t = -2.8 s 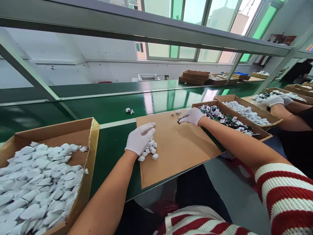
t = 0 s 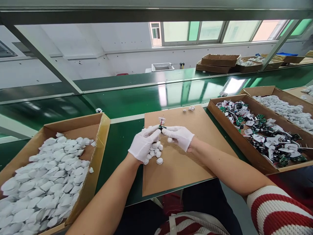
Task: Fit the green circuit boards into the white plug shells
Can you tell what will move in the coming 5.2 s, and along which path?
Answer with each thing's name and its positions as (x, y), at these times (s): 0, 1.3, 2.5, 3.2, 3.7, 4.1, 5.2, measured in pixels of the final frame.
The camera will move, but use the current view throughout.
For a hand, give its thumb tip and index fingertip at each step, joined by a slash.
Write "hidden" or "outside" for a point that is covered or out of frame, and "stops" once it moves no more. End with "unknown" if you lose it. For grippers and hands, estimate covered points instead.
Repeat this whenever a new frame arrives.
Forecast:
green circuit board with wired white cap: (161, 127) (148, 122) (151, 124) (153, 124) (156, 126) (160, 130) (159, 128)
white plug shell: (158, 131) (149, 126) (151, 128) (153, 129) (156, 131) stops
left hand: (163, 129)/(162, 127) (150, 124)/(150, 120) (156, 127)/(154, 123) (160, 129)/(156, 124) (161, 131)/(160, 126) (167, 133)/(166, 131) (161, 129)/(163, 127)
right hand: (161, 132)/(159, 132) (162, 133)/(158, 124) (163, 126)/(163, 126) (162, 135)/(158, 131) (164, 129)/(160, 125) (162, 131)/(160, 127) (163, 135)/(159, 128)

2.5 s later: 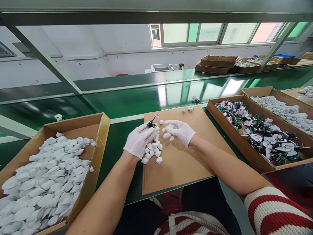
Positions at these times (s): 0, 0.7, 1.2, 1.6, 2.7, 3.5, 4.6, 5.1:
green circuit board with wired white cap: (151, 123) (152, 124) (156, 126) (160, 130) (159, 128) (161, 130) (162, 133) (160, 129)
white plug shell: (151, 128) (153, 128) (156, 131) (159, 133) (157, 132) (160, 134) (161, 137) (160, 134)
left hand: (156, 127)/(154, 123) (160, 128)/(156, 123) (161, 130)/(160, 126) (167, 132)/(165, 130) (160, 128)/(163, 126) (165, 132)/(161, 132) (165, 135)/(165, 142) (167, 133)/(162, 125)
right hand: (163, 126)/(163, 125) (162, 134)/(158, 130) (163, 129)/(160, 125) (162, 130)/(160, 127) (162, 135)/(159, 128) (162, 131)/(161, 130) (160, 137)/(167, 142) (164, 130)/(164, 119)

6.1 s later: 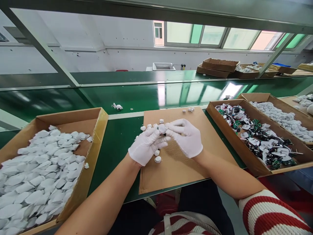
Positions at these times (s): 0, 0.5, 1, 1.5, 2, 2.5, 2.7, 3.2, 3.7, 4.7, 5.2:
left hand: (162, 129)/(166, 130) (162, 129)/(165, 132) (168, 133)/(170, 139) (165, 132)/(166, 124) (166, 134)/(168, 134) unknown
right hand: (167, 131)/(162, 128) (166, 130)/(164, 123) (168, 125)/(160, 131) (165, 130)/(164, 124) (160, 139)/(162, 126) (157, 140)/(157, 137) (159, 137)/(159, 133) (162, 134)/(160, 132) (160, 135)/(159, 129) stops

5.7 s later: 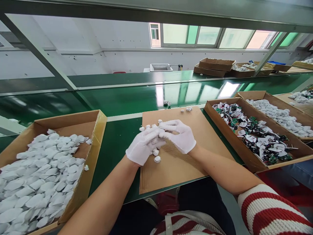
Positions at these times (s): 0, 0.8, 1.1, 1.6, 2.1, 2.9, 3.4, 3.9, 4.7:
left hand: (160, 129)/(162, 132) (157, 125)/(159, 136) (163, 130)/(160, 135) (161, 129)/(163, 124) (165, 133)/(166, 132) (163, 130)/(164, 127) (167, 133)/(166, 129) (168, 133)/(167, 127) (159, 126)/(162, 131)
right hand: (159, 133)/(157, 130) (158, 138)/(155, 130) (158, 138)/(155, 131) (161, 133)/(159, 122) (159, 139)/(157, 131) (157, 138)/(157, 120) (161, 132)/(157, 130) (160, 133)/(159, 129) (159, 134)/(158, 131)

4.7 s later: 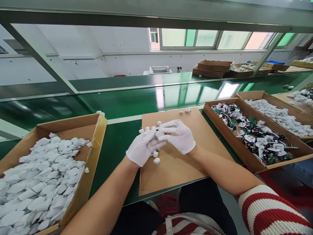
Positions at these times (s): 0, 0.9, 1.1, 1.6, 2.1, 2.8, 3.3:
left hand: (157, 128)/(160, 132) (157, 127)/(159, 134) (155, 127)/(159, 134) (159, 128)/(159, 133) (158, 128)/(158, 135) (166, 134)/(161, 130) unknown
right hand: (158, 136)/(156, 133) (153, 139)/(155, 123) (154, 138)/(154, 129) (157, 136)/(154, 129) (156, 136)/(155, 133) (156, 137)/(152, 137) (156, 137)/(155, 126)

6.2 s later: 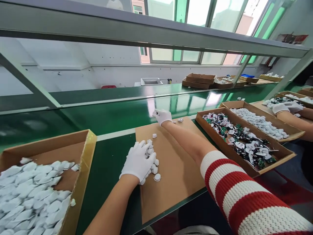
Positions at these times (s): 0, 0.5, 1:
green circuit board with wired white cap: (155, 114) (146, 124) (146, 124)
white plug shell: (155, 114) (146, 124) (146, 124)
right hand: (153, 120)/(154, 118) (171, 122)/(172, 118) (150, 139)/(152, 137)

